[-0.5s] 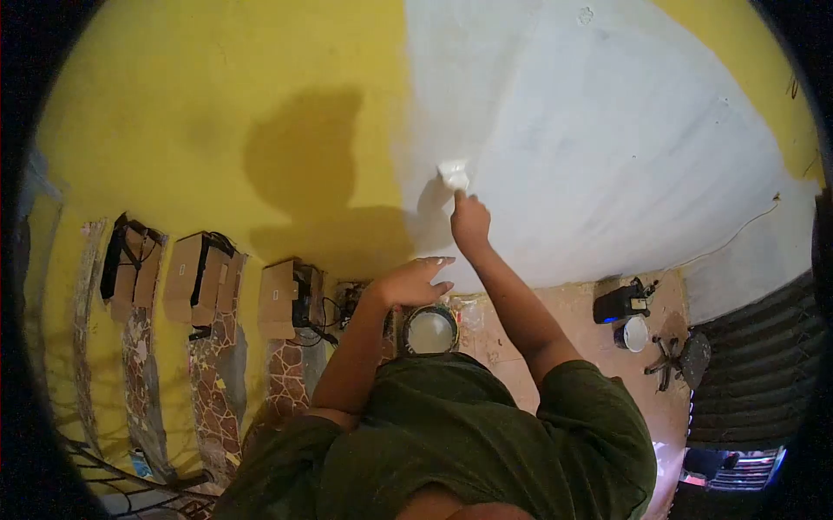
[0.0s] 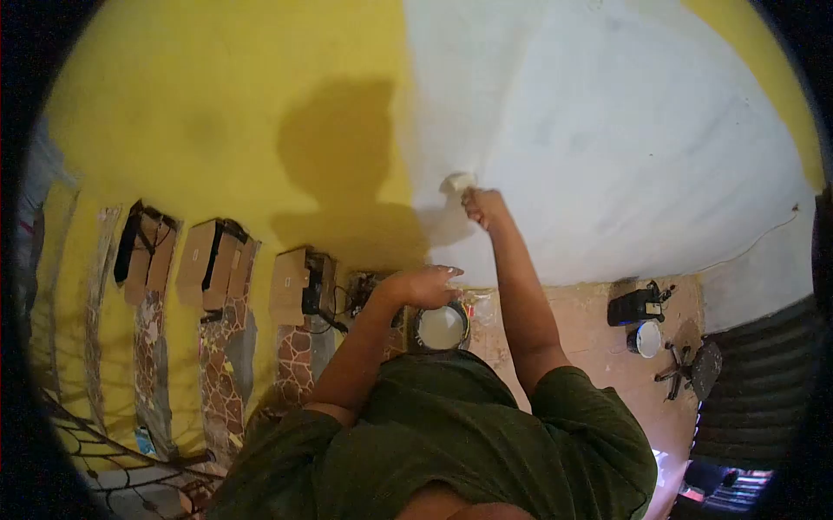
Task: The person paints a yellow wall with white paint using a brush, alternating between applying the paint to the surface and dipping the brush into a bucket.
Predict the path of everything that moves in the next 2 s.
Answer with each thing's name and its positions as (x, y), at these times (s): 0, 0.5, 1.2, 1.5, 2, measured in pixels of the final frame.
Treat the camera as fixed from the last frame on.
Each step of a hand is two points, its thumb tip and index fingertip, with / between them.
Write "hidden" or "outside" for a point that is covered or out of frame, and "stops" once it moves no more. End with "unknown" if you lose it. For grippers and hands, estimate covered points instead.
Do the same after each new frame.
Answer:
paintbrush with red-orange handle: (467, 195) (483, 226) (464, 235) (451, 224) (425, 94)
left hand: (462, 295)/(460, 272) (458, 311)/(453, 289) (433, 285)/(430, 266) (392, 258)/(394, 238) (350, 169)/(362, 151)
right hand: (465, 193)/(465, 200) (486, 219)/(477, 237) (470, 238)/(461, 252) (454, 233)/(448, 245) (432, 85)/(423, 101)

